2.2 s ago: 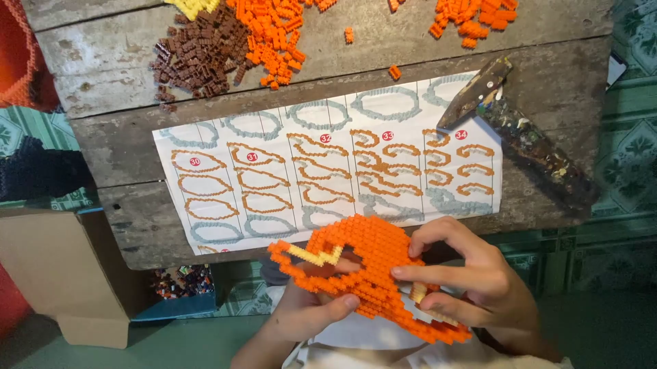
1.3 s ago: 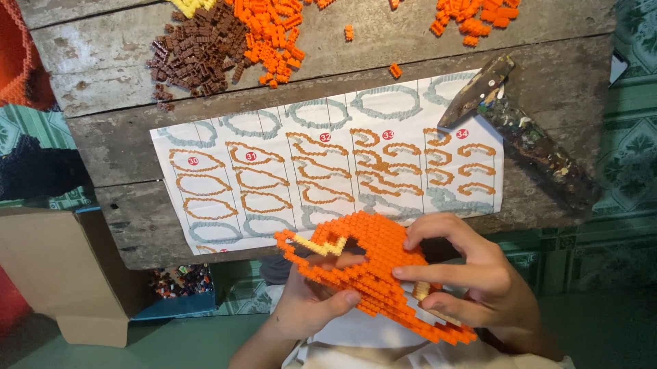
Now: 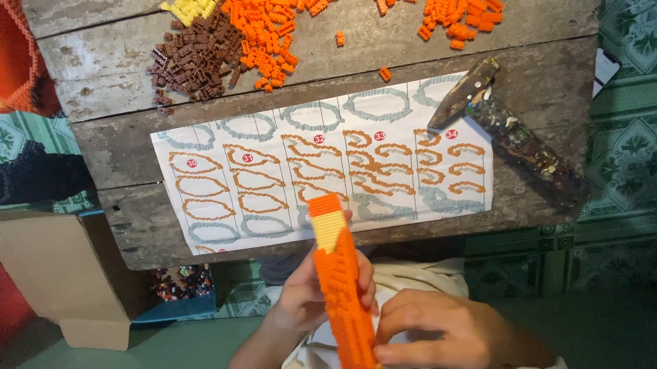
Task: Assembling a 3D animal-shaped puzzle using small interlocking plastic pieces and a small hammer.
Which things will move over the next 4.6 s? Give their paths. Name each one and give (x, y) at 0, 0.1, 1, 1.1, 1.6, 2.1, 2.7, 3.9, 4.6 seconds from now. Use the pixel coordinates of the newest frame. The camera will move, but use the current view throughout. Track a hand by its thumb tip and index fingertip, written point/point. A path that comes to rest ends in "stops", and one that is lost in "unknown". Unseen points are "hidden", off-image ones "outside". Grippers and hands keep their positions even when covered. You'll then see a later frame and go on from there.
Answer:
orange and yellow brick animal model: (342, 285) (344, 288) (380, 272) (381, 273) (376, 306) (380, 307) (336, 294) (345, 271) (346, 272)
left hand: (338, 285)/(348, 213) (337, 294)/(365, 246) (354, 304)/(418, 279) (355, 302)/(409, 276) (284, 277)/(349, 267) (306, 322)/(350, 268) (246, 290)/(326, 278) (271, 277)/(305, 255) (323, 302)/(320, 259)
right hand: (396, 360)/(379, 345) outside/(389, 352) (463, 273)/(441, 244) (463, 276)/(444, 245) (447, 285)/(420, 258) (456, 299)/(424, 235) (402, 309)/(379, 253) (415, 298)/(398, 241) (411, 308)/(413, 253)

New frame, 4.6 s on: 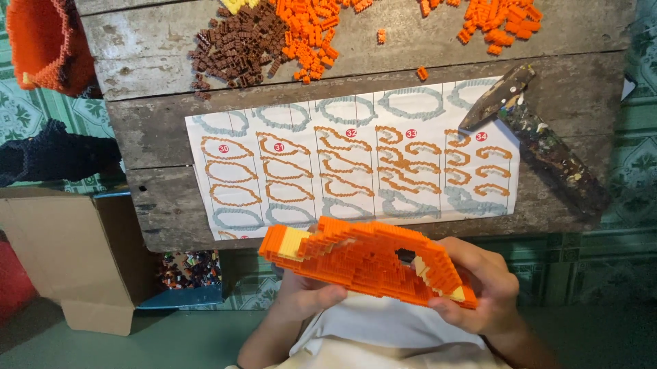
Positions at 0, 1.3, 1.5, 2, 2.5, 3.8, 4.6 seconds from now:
orange and yellow brick animal model: (368, 262) (313, 267) (310, 266) (296, 310) (297, 271) (327, 246) (396, 237)
left hand: (343, 291)/(342, 249) (290, 285)/(276, 238) (286, 286)/(274, 238) (280, 320)/(290, 277) (307, 265)/(299, 260) (325, 281)/(275, 239) (393, 288)/(395, 279)
right hand: (431, 301)/(435, 248) (382, 319)/(375, 262) (378, 317)/(373, 262) (377, 304)/(365, 262) (379, 288)/(373, 255) (408, 272)/(396, 229) (492, 290)/(429, 206)

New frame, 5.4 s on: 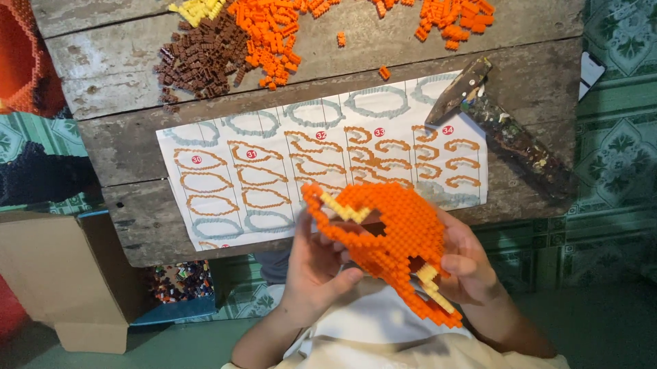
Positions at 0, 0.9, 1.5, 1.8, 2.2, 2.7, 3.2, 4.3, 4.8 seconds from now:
orange and yellow brick animal model: (385, 241) (359, 255) (350, 247) (348, 247) stops
left hand: (357, 274)/(317, 207) (349, 286)/(345, 261) (338, 273)/(337, 252) (334, 272)/(334, 249) (333, 271)/(334, 250) (334, 270)/(333, 247) stops
right hand: (439, 260)/(407, 202) (440, 273)/(406, 240) (414, 208)/(399, 180) (406, 188)/(387, 167) (402, 201)/(383, 182) (407, 201)/(374, 192) (405, 200)/(375, 192) (406, 183)/(379, 171) (409, 191)/(374, 186)

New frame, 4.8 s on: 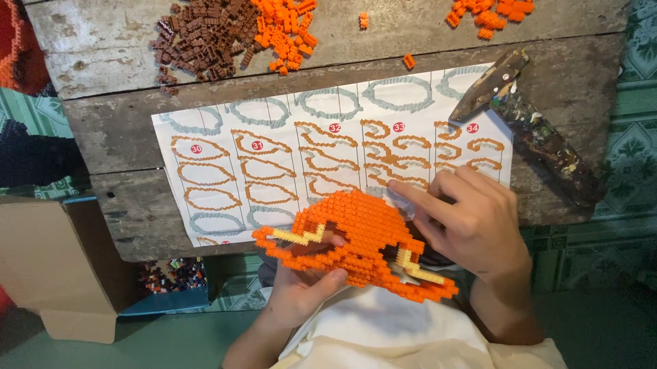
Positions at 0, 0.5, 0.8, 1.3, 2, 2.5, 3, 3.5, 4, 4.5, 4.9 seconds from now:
right hand: (425, 192)/(390, 185) (424, 195)/(389, 188) (423, 196)/(389, 188) (424, 192)/(388, 186) (434, 188)/(390, 169) (431, 188)/(390, 169) (429, 184)/(391, 168) (426, 186)/(388, 180) (409, 195)/(387, 187) (409, 194)/(386, 185) (415, 191)/(391, 186)

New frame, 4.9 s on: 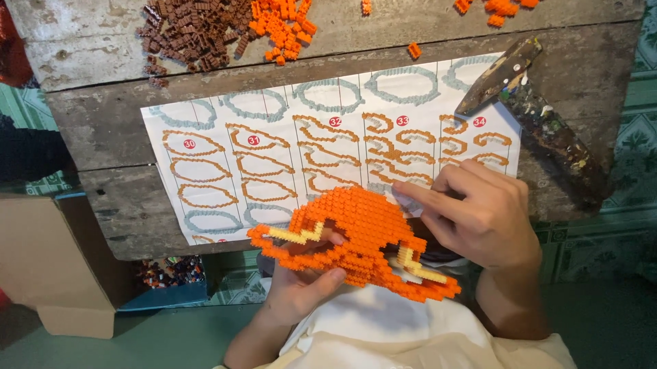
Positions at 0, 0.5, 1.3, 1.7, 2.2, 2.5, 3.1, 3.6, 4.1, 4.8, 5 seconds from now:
orange and yellow brick animal model: (353, 240) (366, 270) (504, 323) (417, 256) (387, 237) (373, 228) (335, 214) (331, 216) (342, 212) (355, 215) (352, 221)
small orange brick: hidden hidden hidden hidden hidden hidden hidden outside (383, 172) (364, 234) (360, 240)
left hand: (341, 270)/(337, 243) (334, 289)/(338, 256) outside/(424, 356) (397, 308)/(404, 248) (363, 270)/(368, 223) (354, 263)/(355, 228) (319, 245)/(331, 219) (315, 248)/(329, 222) (329, 254)/(342, 231) (358, 270)/(364, 255) (357, 270)/(360, 260)
right hand: (417, 188)/(393, 183) (430, 197)/(405, 191) (559, 329)/(523, 290) (430, 249)/(433, 211) (444, 254)/(423, 199) (463, 204)/(452, 177) outside outside (384, 182)/(401, 187) (367, 241)/(367, 241) (368, 246)/(371, 248)

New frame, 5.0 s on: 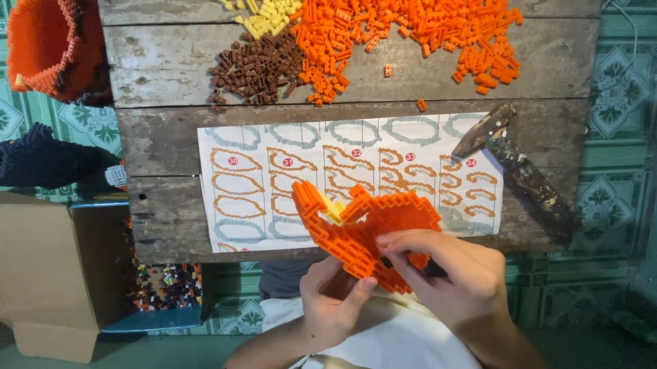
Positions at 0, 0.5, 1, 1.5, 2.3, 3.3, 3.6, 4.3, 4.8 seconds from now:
orange and yellow brick animal model: (368, 236) (359, 244) (359, 249) (363, 254) (369, 254) (373, 242) (382, 248) stops
small orange brick: (380, 246) (381, 252) (385, 258) hidden hidden hidden hidden hidden hidden
left hand: (372, 277)/(372, 272) (376, 286)/(373, 275) (376, 289)/(369, 279) (379, 293)/(373, 283) (383, 292)/(374, 293) (385, 284)/(381, 279) (391, 290)/(387, 284) (390, 288)/(379, 272) (389, 286)/(382, 277)
right hand: (387, 251)/(389, 253) (382, 256)/(389, 254) (385, 260)/(395, 260) (390, 267)/(400, 266) (394, 268)/(402, 274) (397, 259)/(403, 271) (405, 262)/(415, 279) (407, 260)/(410, 269) (407, 266)/(411, 274)

